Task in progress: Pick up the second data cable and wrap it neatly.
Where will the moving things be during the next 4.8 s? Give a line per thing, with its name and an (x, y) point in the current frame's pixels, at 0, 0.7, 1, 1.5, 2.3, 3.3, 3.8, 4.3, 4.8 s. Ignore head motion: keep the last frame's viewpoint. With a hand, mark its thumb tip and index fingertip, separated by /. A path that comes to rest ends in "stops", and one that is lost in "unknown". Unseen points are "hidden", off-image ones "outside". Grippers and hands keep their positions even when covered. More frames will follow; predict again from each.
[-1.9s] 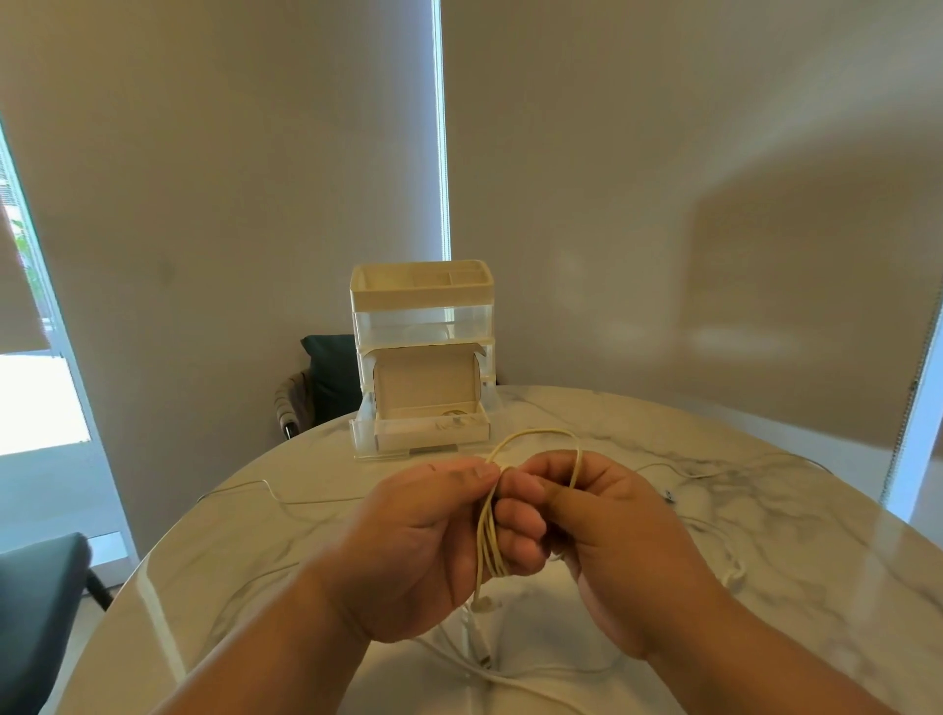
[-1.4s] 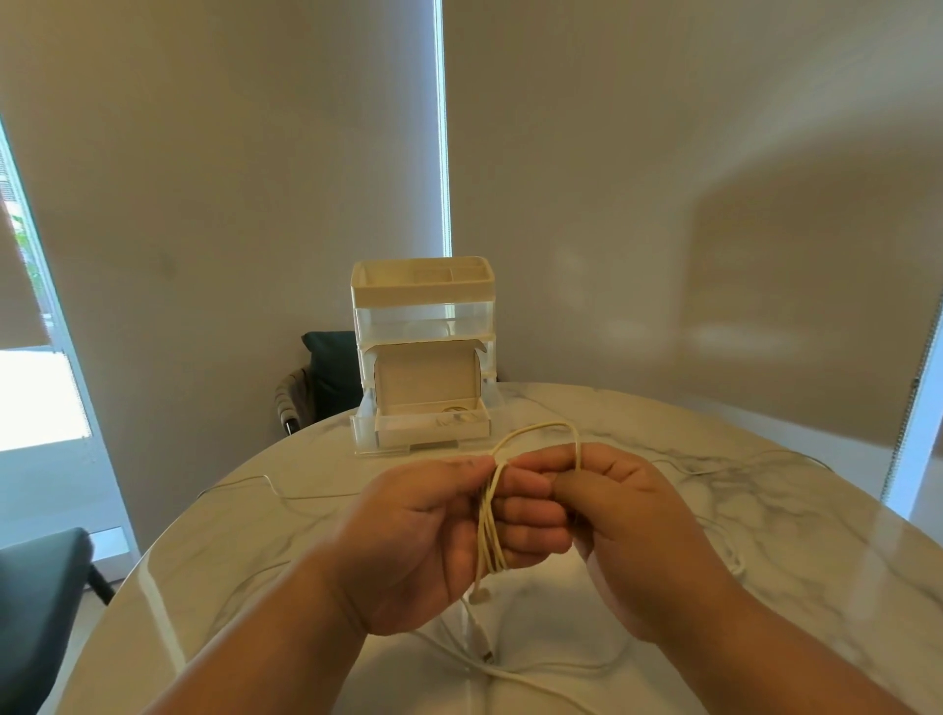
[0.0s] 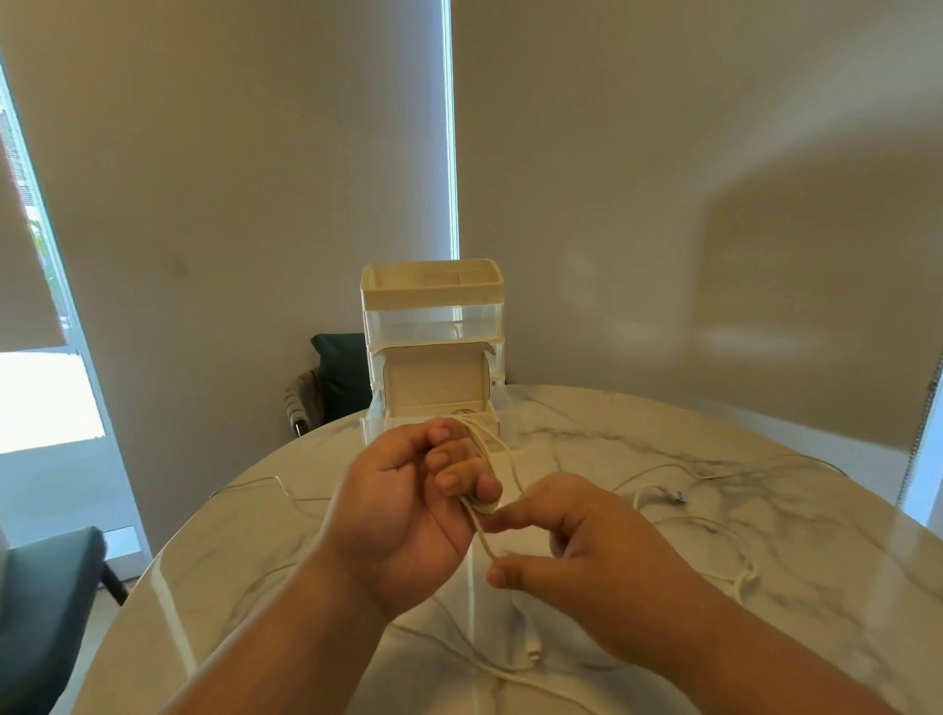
cream-white USB data cable: (474, 498) (462, 472) (471, 485) (486, 480) (529, 494) (445, 471) (462, 471) (453, 478) (500, 489)
left hand: (449, 424)/(447, 438) (438, 406)/(464, 416) (455, 418)/(477, 428) (471, 451)/(481, 473) (514, 499)/(519, 553) (409, 411)/(412, 397) (437, 423)/(466, 407) (442, 444)/(460, 425) (511, 514)/(538, 508)
right hand: (477, 571)/(478, 539) (516, 531)/(512, 531) (524, 508)/(524, 515) (568, 483)/(553, 475) (592, 428)/(580, 445) (452, 556)/(469, 531) (515, 485)/(506, 455) (473, 537)/(465, 555) (498, 538)/(486, 548)

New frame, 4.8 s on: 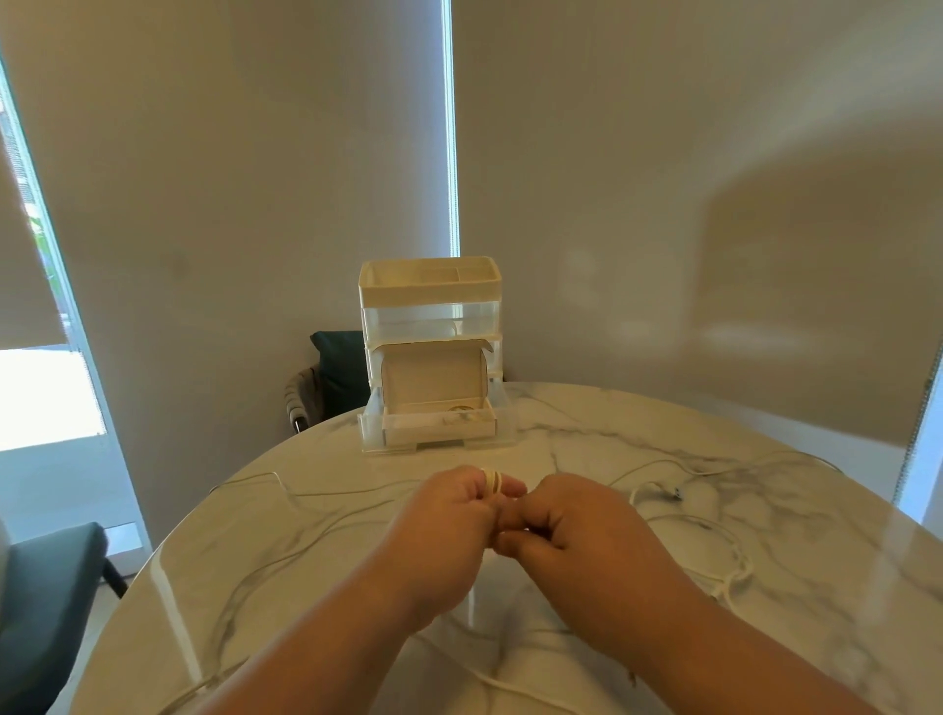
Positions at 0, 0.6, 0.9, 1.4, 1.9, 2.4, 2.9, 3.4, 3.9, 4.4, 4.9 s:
cream-white USB data cable: (495, 485) (500, 567) (511, 559) (521, 543) (498, 517) (514, 480) (493, 498) (461, 470) (435, 476) (432, 465) (419, 473)
left hand: (506, 510)/(533, 504) (537, 543)/(554, 580) (515, 563)/(548, 582) (528, 571)/(551, 588) (499, 462)/(472, 521) (495, 465)/(490, 541) (483, 443)/(462, 504) (421, 403)/(418, 446) (387, 404)/(395, 406) (380, 403)/(382, 400) (397, 426)/(421, 413)
right hand: (492, 533)/(481, 542) (524, 532)/(508, 547) (536, 520)/(513, 531) (526, 511)/(521, 507) (541, 482)/(536, 499) (551, 488)/(534, 485) (558, 446)/(574, 480) (509, 516)/(492, 523) (480, 554)/(447, 551) (508, 533)/(491, 542) (496, 522)/(497, 552)

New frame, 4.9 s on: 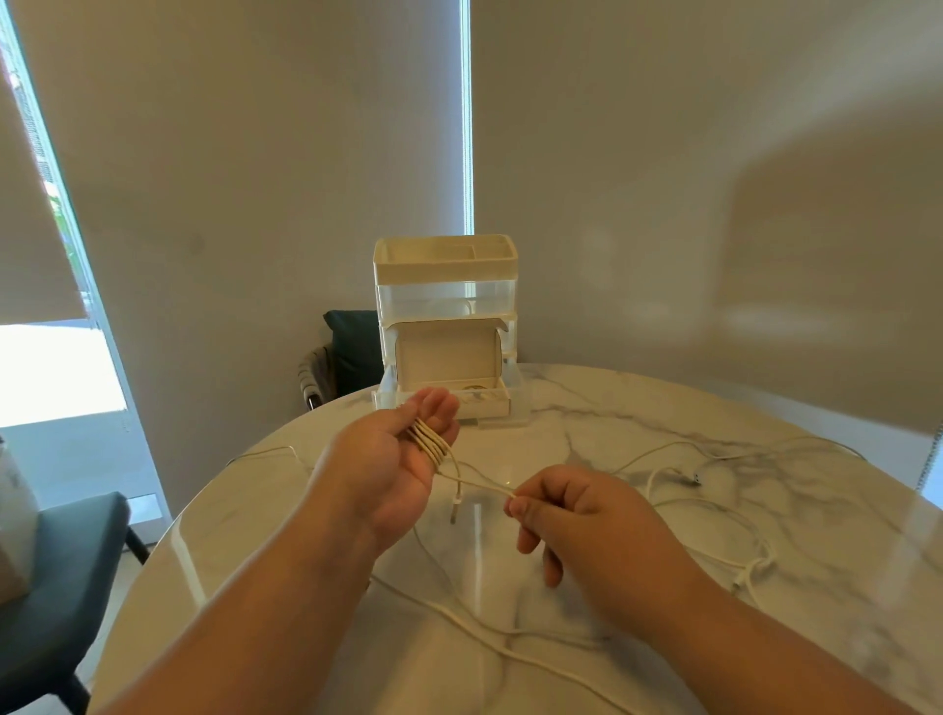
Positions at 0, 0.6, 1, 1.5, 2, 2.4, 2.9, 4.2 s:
cream-white USB data cable: (436, 447) (453, 443) (496, 455) (527, 515) (548, 506) (546, 525) (528, 502) (525, 495)
left hand: (414, 400)/(438, 388) (459, 403)/(470, 389) (502, 462)/(528, 474) (545, 447)/(582, 516) (554, 500)/(572, 555) (568, 483)/(570, 559) (535, 467)/(539, 543) (529, 456)/(517, 500)
right hand: (514, 497)/(515, 526) (499, 510)/(503, 533) (516, 499)/(506, 509) (550, 460)/(540, 475) (545, 470)/(551, 470) (543, 463)/(546, 468) (533, 453)/(528, 468) (516, 491)/(502, 502)

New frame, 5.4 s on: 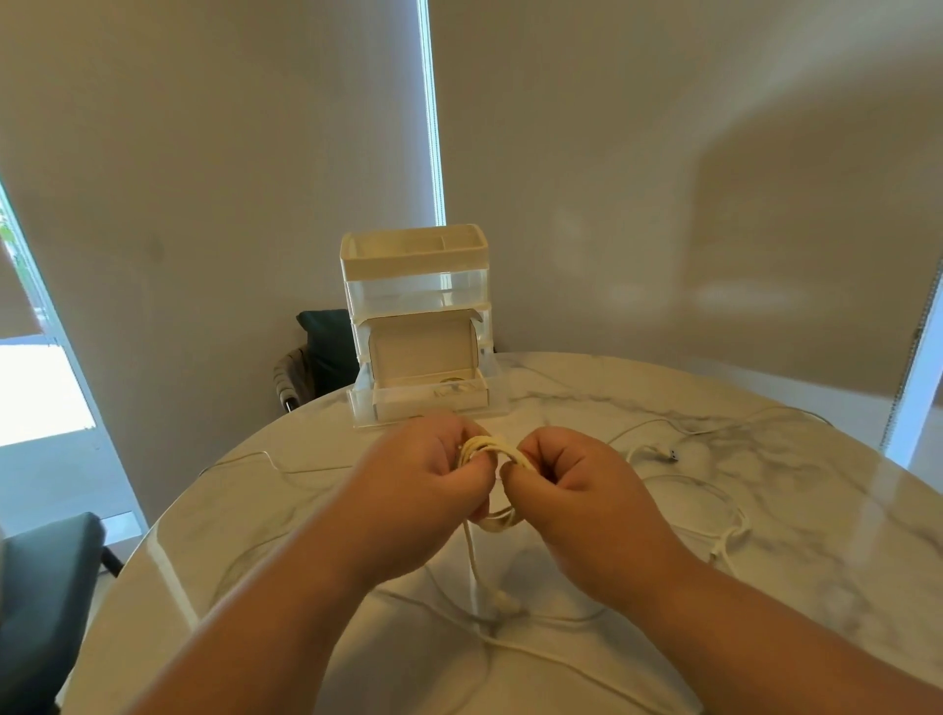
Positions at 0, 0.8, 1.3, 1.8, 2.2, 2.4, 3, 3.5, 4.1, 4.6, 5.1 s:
cream-white USB data cable: (494, 475) (510, 462) (514, 443) (522, 453) (522, 460) (517, 455) (511, 442) (519, 424) (508, 441) (505, 454) (508, 459)
left hand: (497, 451)/(504, 460) (490, 436)/(497, 442) (497, 431)/(505, 428) (506, 440)/(516, 444) (503, 446)/(515, 452) (494, 445)/(507, 453) (484, 431)/(496, 449) (454, 429)/(471, 433) (477, 422)/(502, 428) (487, 443)/(457, 401) (489, 446)/(472, 423)
right hand: (502, 466)/(523, 497) (513, 446)/(509, 473) (504, 454)/(477, 483) (524, 480)/(514, 468) (525, 476)/(509, 471) (523, 481)/(514, 449) (548, 421)/(550, 430) (578, 404)/(576, 416) (547, 438)/(551, 432) (526, 457)/(535, 430) (528, 459)/(541, 420)

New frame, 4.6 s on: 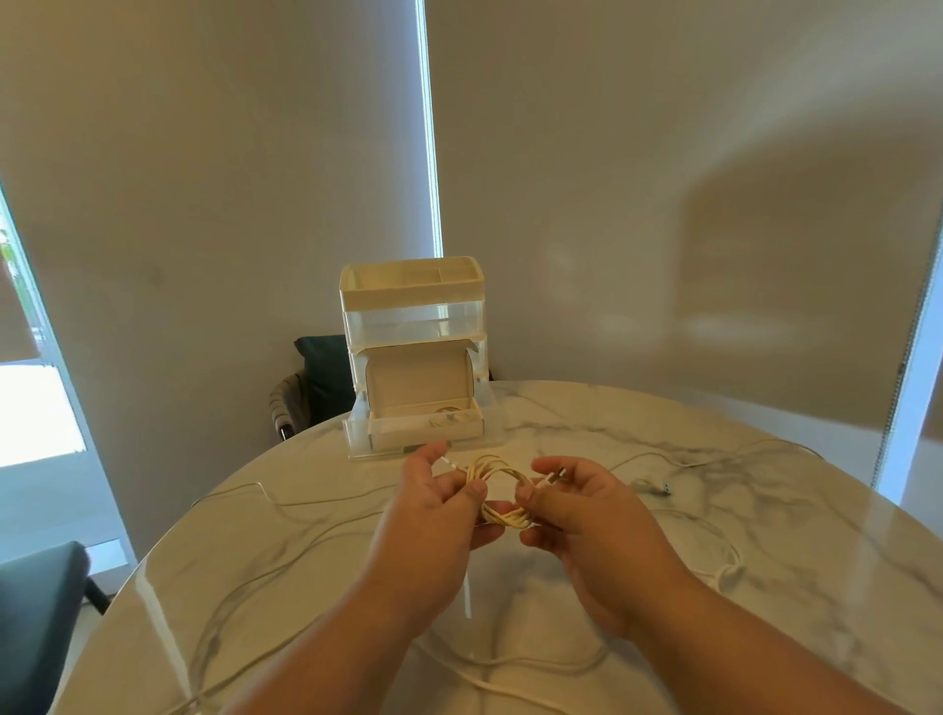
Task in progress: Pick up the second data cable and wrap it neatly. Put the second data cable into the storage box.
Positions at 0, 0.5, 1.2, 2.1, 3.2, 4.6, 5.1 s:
cream-white USB data cable: (498, 491) (502, 495) (499, 513) (500, 504) (399, 403) (415, 413) (415, 413)
left hand: (480, 480)/(451, 436) (482, 482)/(465, 459) (486, 492)/(484, 474) (460, 492)/(471, 478) (346, 419)/(345, 406) (348, 450)/(359, 433) (411, 460)/(416, 469)
right hand: (519, 494)/(528, 466) (521, 496)/(534, 456) (522, 501)/(525, 482) (478, 543)/(496, 491) (393, 407)/(415, 393) (422, 375)/(429, 391) (517, 500)/(516, 511)

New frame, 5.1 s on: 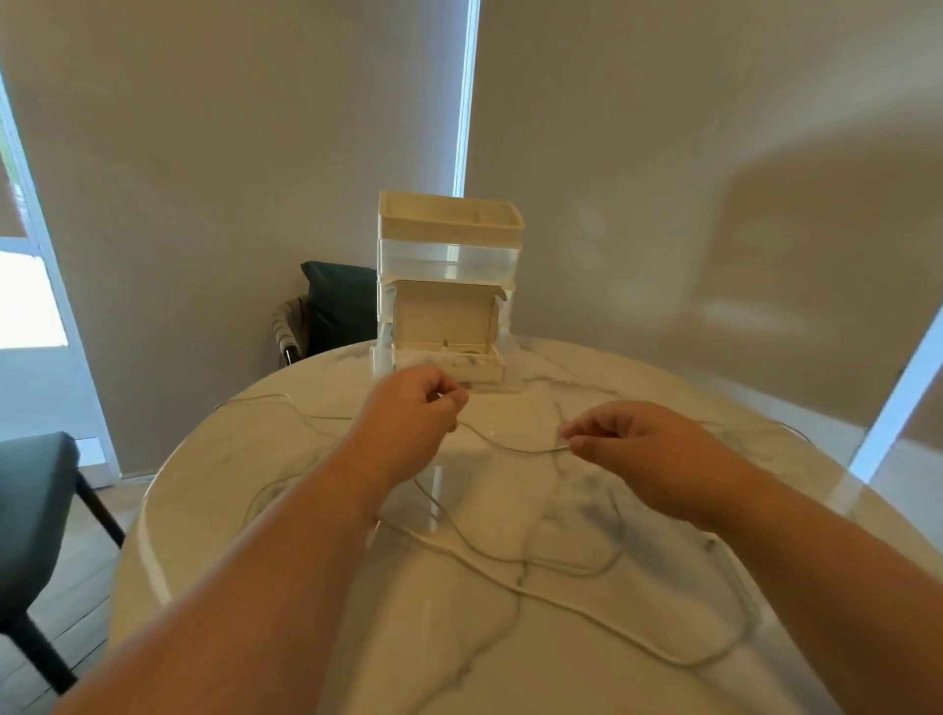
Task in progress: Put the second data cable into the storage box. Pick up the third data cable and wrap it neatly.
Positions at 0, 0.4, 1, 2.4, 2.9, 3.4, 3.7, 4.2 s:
thick white data cable: (604, 625) (636, 631) (612, 521) (544, 344) (690, 315) (637, 375) (658, 373) (703, 389)
left hand: (466, 391)/(470, 399) (501, 459)/(495, 482) (552, 548)/(559, 543) (399, 338)/(420, 342) (498, 379)/(518, 361) (515, 396)/(525, 416) (649, 540)/(641, 492) (657, 508)/(663, 525)
right hand: (569, 440)/(564, 449) (554, 631)/(573, 592) (598, 516)/(603, 531) (674, 500)/(668, 509) (714, 467)/(666, 482) (653, 421)/(610, 433) (632, 410)/(588, 402) (684, 365)/(630, 351)

